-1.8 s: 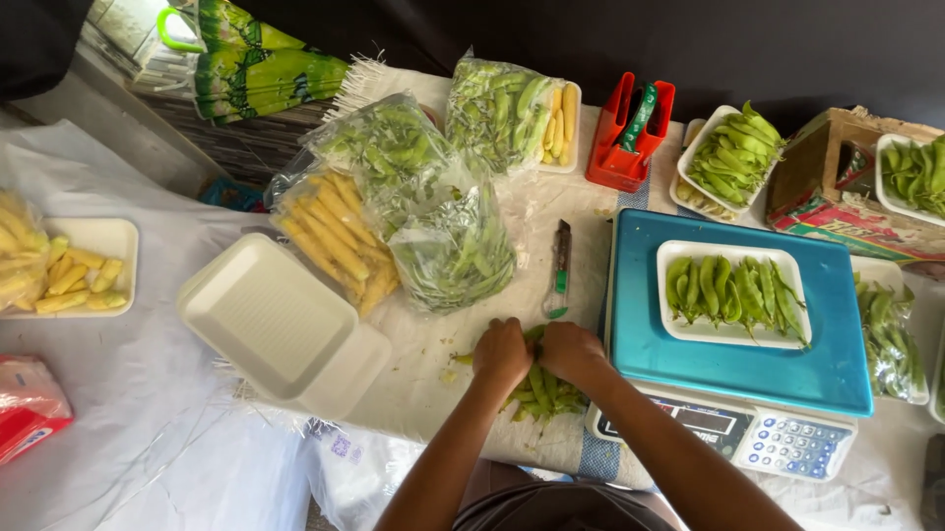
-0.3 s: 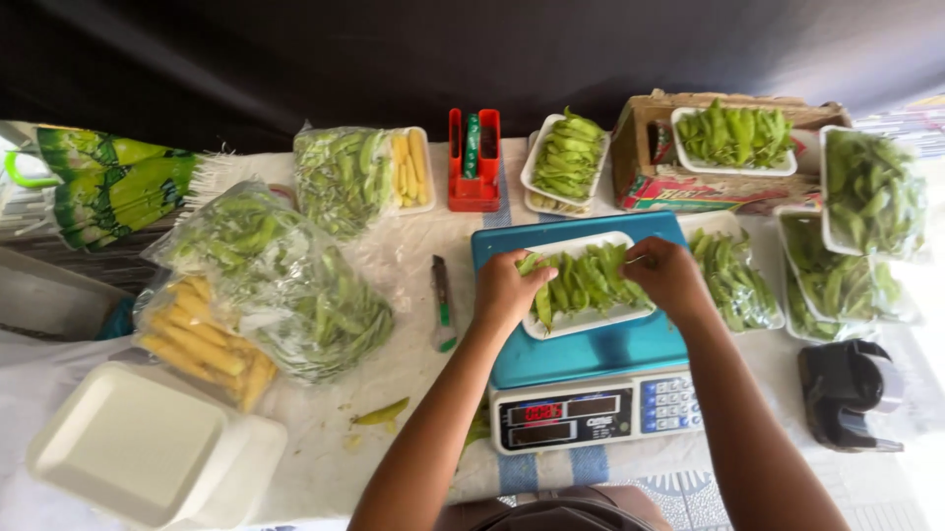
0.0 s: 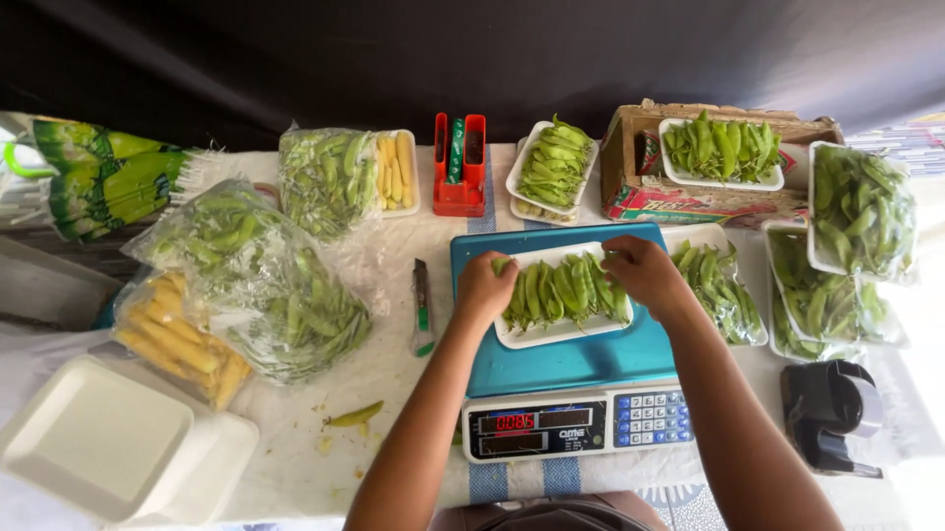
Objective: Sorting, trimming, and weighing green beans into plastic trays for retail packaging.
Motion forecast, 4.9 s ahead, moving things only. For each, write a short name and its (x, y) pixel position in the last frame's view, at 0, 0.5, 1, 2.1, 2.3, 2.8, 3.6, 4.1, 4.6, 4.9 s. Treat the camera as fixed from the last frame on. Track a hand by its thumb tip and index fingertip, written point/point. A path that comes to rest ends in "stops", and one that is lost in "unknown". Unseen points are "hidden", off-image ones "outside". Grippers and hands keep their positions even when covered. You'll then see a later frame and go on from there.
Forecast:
small bunch of green pea pods: (499, 267) (527, 268) (538, 263) hidden hidden hidden hidden hidden hidden hidden
handful of green pea pods: hidden hidden hidden hidden hidden (275, 276) (247, 250) (384, 306) (336, 312) (345, 321)
left hand: (519, 265)/(513, 262) (546, 278)/(537, 276) (544, 273)/(543, 265) (307, 294)/(295, 286) (308, 319)/(301, 277) (251, 300)/(279, 289) (228, 259)/(227, 241) (357, 313)/(362, 292) (315, 322)/(322, 301) (323, 330)/(327, 311)
right hand: (610, 266)/(602, 251) (585, 260)/(569, 248) (599, 267)/(588, 254) (556, 280)/(551, 285) (586, 283)/(579, 285) (606, 285)/(600, 294) (530, 314)/(518, 316) (495, 397)/(491, 402) (707, 481)/(721, 452) (705, 479)/(724, 456)

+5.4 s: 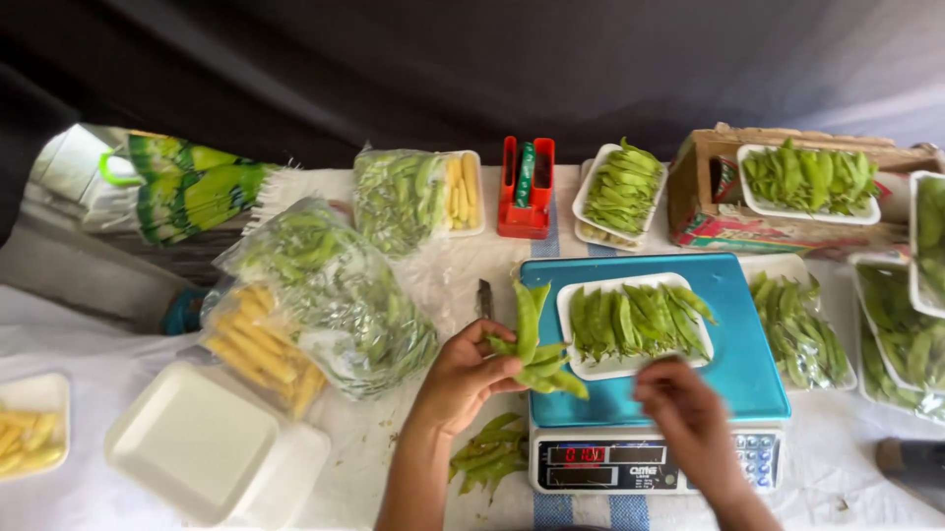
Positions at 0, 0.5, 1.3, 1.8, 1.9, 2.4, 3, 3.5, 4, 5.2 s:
handful of green pea pods: (534, 354) (510, 357) (496, 354) (518, 357) (522, 349) (530, 341) (450, 355) (481, 336) (542, 326) (560, 349)
single green pea pod: hidden hidden hidden (584, 403) (616, 402) (616, 402) (616, 402) (616, 402) (616, 402) (625, 398)
left hand: (514, 364)/(509, 343) (530, 364)/(506, 350) (502, 340)/(511, 346) (525, 340)/(531, 346) (527, 335)/(536, 347) (578, 355)/(566, 336) (477, 369)/(464, 354) (485, 349)/(479, 335) (544, 328)/(556, 310) (580, 360)/(578, 340)
right hand: (644, 398)/(640, 384) (541, 392)/(558, 364) (593, 354)/(592, 348) (649, 303)/(638, 299) (658, 293)/(651, 285) (679, 287)/(673, 276) (710, 258)/(699, 250) (689, 304)/(690, 298) (703, 310)/(698, 294) (635, 403)/(623, 391)

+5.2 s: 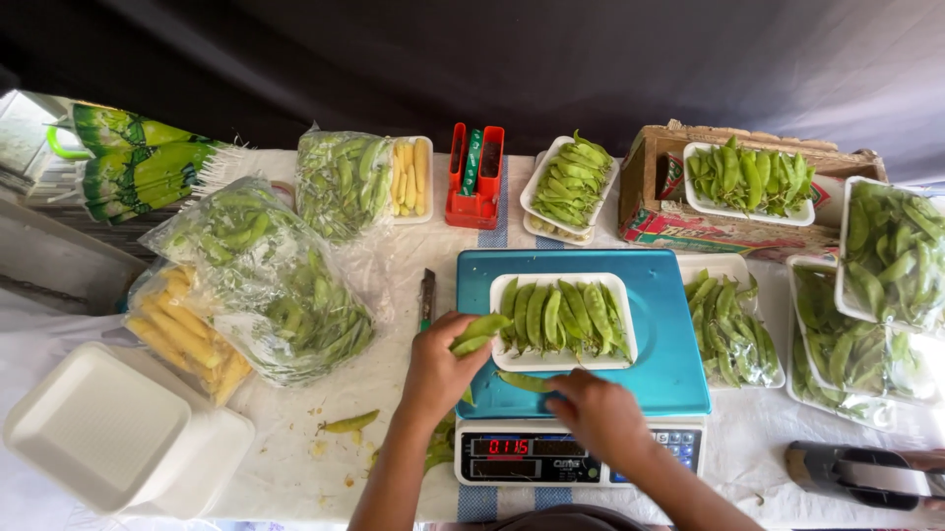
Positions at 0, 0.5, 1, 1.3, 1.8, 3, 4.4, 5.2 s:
handful of green pea pods: (477, 333) (493, 350) (498, 281) (501, 268) (479, 264) (453, 284) (520, 277) hidden
single green pea pod: (526, 382) (554, 390) hidden hidden hidden hidden hidden hidden
left hand: (496, 345)/(496, 325) (525, 361)/(514, 364) (496, 263)/(505, 271) (497, 243)/(494, 250) (482, 251)/(484, 249) (458, 268)/(454, 263) (523, 279)/(517, 276) (516, 285)/(523, 263)
right hand: (559, 391)/(549, 379) (581, 371)/(571, 366) (548, 298)/(528, 284) (546, 318)/(539, 301) (596, 285)/(588, 274) (572, 339)/(572, 327) (621, 271)/(613, 256) (592, 302)/(591, 302)

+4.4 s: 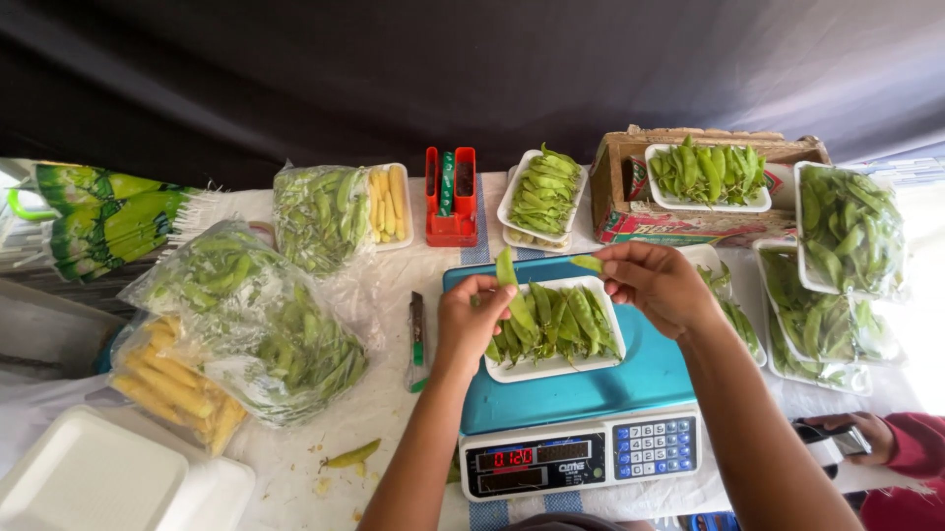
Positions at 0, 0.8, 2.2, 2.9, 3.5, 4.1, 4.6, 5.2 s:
handful of green pea pods: hidden hidden hidden hidden (242, 301) (303, 334) (439, 358) (521, 348)
left hand: (514, 292)/(508, 289) (507, 298)/(512, 276) (517, 311)/(508, 309) (315, 336)/(312, 304) (240, 308)/(243, 293) (294, 331)/(297, 314) (425, 338)/(441, 309) (494, 330)/(502, 299)
right hand: (606, 274)/(596, 260) (582, 306)/(580, 307) (608, 300)/(605, 293) (442, 318)/(428, 314) (407, 320)/(395, 317) (315, 288)/(291, 286) (457, 323)/(436, 321) (521, 317)/(493, 318)

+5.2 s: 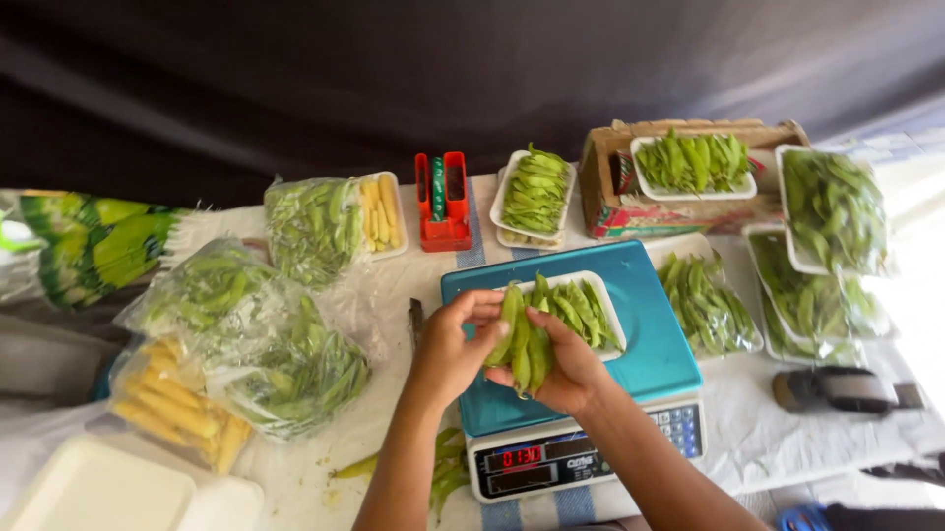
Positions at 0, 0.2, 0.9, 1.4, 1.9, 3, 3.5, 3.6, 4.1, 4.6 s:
handful of green pea pods: (526, 342) (562, 342) (639, 320) (644, 310) (595, 272) (627, 279) (575, 289) (553, 293) (571, 285) (549, 277)
left hand: (498, 325)/(504, 294) (518, 307)/(510, 280) (562, 353)/(579, 316) (545, 329)/(533, 313) (502, 294)/(493, 288) (628, 308)/(605, 300) (592, 301)/(586, 290) (569, 300)/(564, 286) (594, 280)/(580, 279) (562, 269)/(558, 274)
right hand: (524, 311)/(495, 314) (553, 326)/(537, 316) (622, 306)/(612, 301) (629, 297)/(620, 294) (585, 288)/(595, 268) (634, 254)/(602, 260) (638, 269)/(628, 271) (641, 261)/(637, 264) (628, 288)/(613, 285) (608, 374)/(600, 384)

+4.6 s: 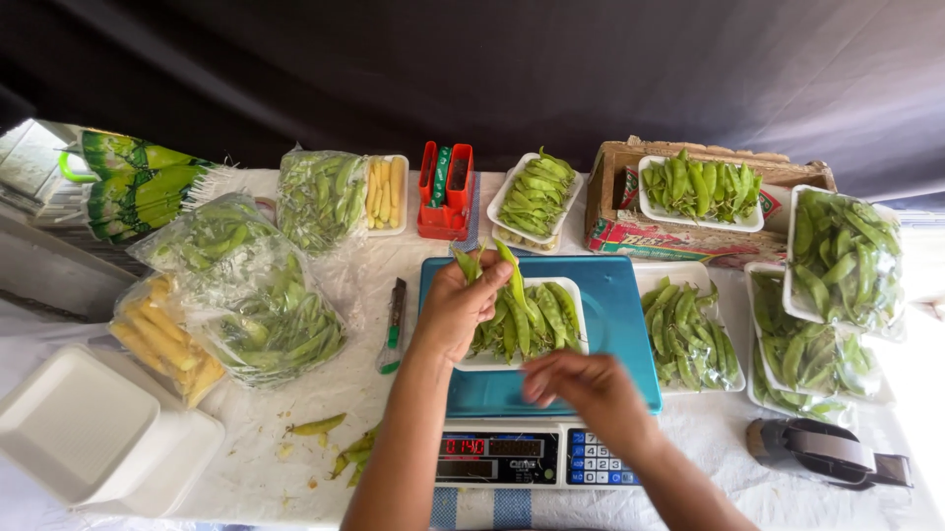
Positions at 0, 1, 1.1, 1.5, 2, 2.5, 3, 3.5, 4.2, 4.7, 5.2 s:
handful of green pea pods: (495, 276) (523, 293) (522, 295) (530, 302) (519, 310) (517, 309) (519, 303) (514, 288) (524, 288) (505, 281) (513, 298)
left hand: (509, 270)/(505, 275) (540, 269)/(548, 277) (525, 271)/(543, 273) (524, 306)/(546, 286) (521, 329)/(523, 317) (516, 323)/(517, 312) (536, 313)/(518, 316) (523, 306)/(507, 307) (548, 301)/(525, 304) (508, 295)/(513, 292) (502, 302)/(518, 291)
right hand: (538, 383)/(525, 391) (566, 317)/(579, 306) (561, 317)/(570, 311) (546, 294)/(547, 289) (575, 270)/(574, 272) (562, 304)/(559, 291) (564, 307)/(562, 306) (548, 334)/(543, 333) (581, 332)/(582, 319) (560, 325)/(560, 320) (569, 368)/(558, 356)

